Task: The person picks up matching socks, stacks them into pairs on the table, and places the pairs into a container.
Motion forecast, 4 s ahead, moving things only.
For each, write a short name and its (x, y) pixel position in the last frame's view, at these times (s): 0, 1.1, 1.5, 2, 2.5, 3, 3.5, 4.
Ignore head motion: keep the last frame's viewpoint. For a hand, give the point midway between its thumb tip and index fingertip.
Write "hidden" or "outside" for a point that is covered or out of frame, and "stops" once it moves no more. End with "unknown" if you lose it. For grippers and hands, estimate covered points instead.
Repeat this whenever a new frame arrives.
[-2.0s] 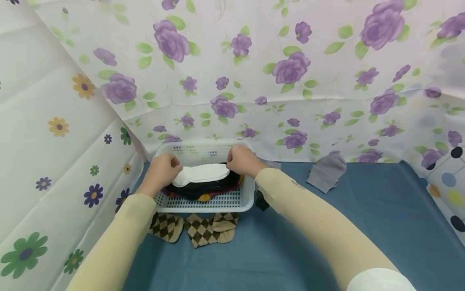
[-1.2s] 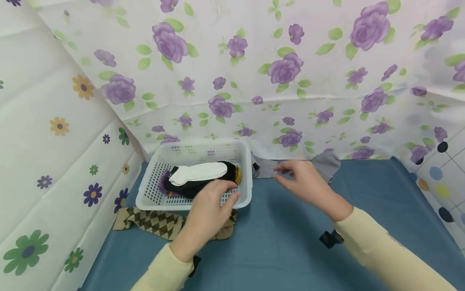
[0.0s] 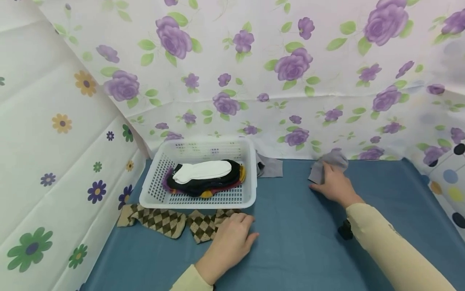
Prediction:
gray sock: (328, 165) (298, 205) (286, 224) (272, 222) (279, 223) (282, 217) stops
left hand: (253, 225) (268, 221) (277, 215) (269, 213) (265, 202) (253, 198) (245, 205) (243, 209)
right hand: (311, 172) (293, 205) (275, 216) (269, 224) (280, 229) (296, 222) (311, 222) (312, 216)

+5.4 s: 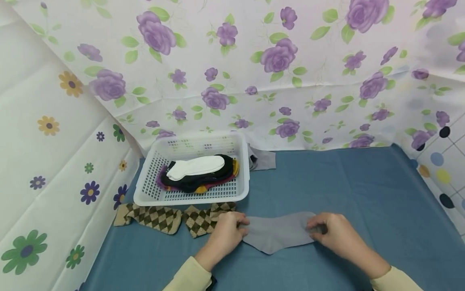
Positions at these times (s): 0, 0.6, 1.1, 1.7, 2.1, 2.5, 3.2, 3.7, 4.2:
gray sock: (263, 160) (263, 160) (263, 160) (260, 160) (252, 154) (252, 156) (267, 162) (268, 191) (263, 197)
left hand: (246, 224) (245, 221) (240, 228) (237, 229) (238, 230) (238, 227) (245, 214) (253, 190) (255, 193)
right hand: (303, 230) (306, 223) (305, 225) (261, 160) (246, 158) (251, 158) (271, 153) (271, 174) (260, 179)

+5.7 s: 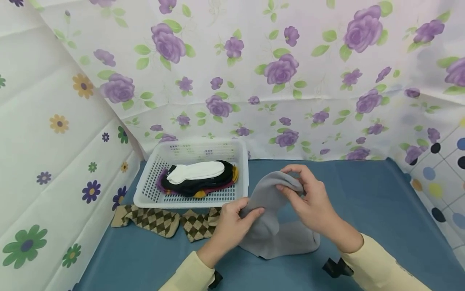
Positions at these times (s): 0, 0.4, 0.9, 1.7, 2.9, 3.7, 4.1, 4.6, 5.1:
gray sock: (267, 202) (275, 196) (279, 198) (280, 208) (279, 239) stops
left hand: (258, 209) (252, 210) (249, 208) (243, 209) (244, 228) (242, 222) (255, 231) (251, 238) (246, 232)
right hand: (276, 179) (288, 177) (304, 177) (316, 194) (305, 231) (302, 227) (294, 236) (298, 238) (300, 231)

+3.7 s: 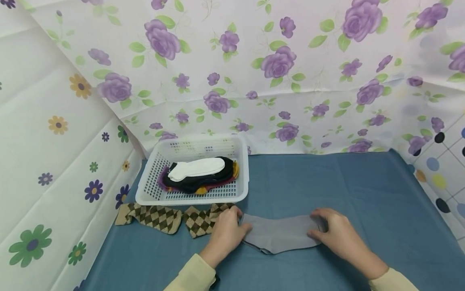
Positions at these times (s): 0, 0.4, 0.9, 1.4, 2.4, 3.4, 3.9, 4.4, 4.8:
gray sock: (280, 233) (279, 234) (280, 234) (280, 233) (280, 233) (271, 209) (231, 181) (202, 164) (196, 160)
left hand: (244, 218) (256, 226) (253, 233) (247, 227) (243, 228) (229, 207) (197, 180) (168, 163) (161, 156)
right hand: (304, 221) (295, 230) (300, 232) (302, 225) (308, 228) (301, 200) (267, 173) (235, 153) (228, 152)

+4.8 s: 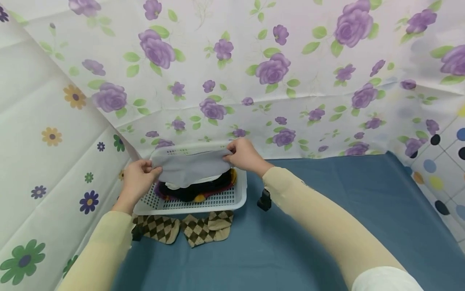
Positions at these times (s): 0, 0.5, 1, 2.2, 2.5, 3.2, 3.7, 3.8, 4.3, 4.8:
brown argyle sock: (207, 228) (207, 228) (207, 228) (207, 228) (207, 228) (207, 228) (207, 228) (207, 228) (205, 227) (220, 241)
left hand: (158, 165) (161, 172) (163, 173) (165, 178) (165, 164) (217, 197) (231, 227) (226, 228) (226, 221) (237, 230)
right hand: (225, 159) (223, 161) (224, 162) (224, 169) (225, 161) (273, 182) (288, 212) (286, 214) (276, 223) (270, 229)

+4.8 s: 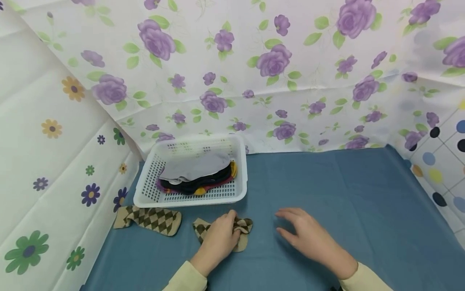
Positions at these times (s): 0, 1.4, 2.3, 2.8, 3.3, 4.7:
brown argyle sock: (222, 230) (278, 216) (292, 211) (295, 209) (292, 205) (281, 232)
left hand: (237, 222) (269, 200) (279, 215) (257, 222) (244, 219) (238, 218)
right hand: (271, 220) (274, 201) (293, 184) (312, 175) (328, 175) (306, 218)

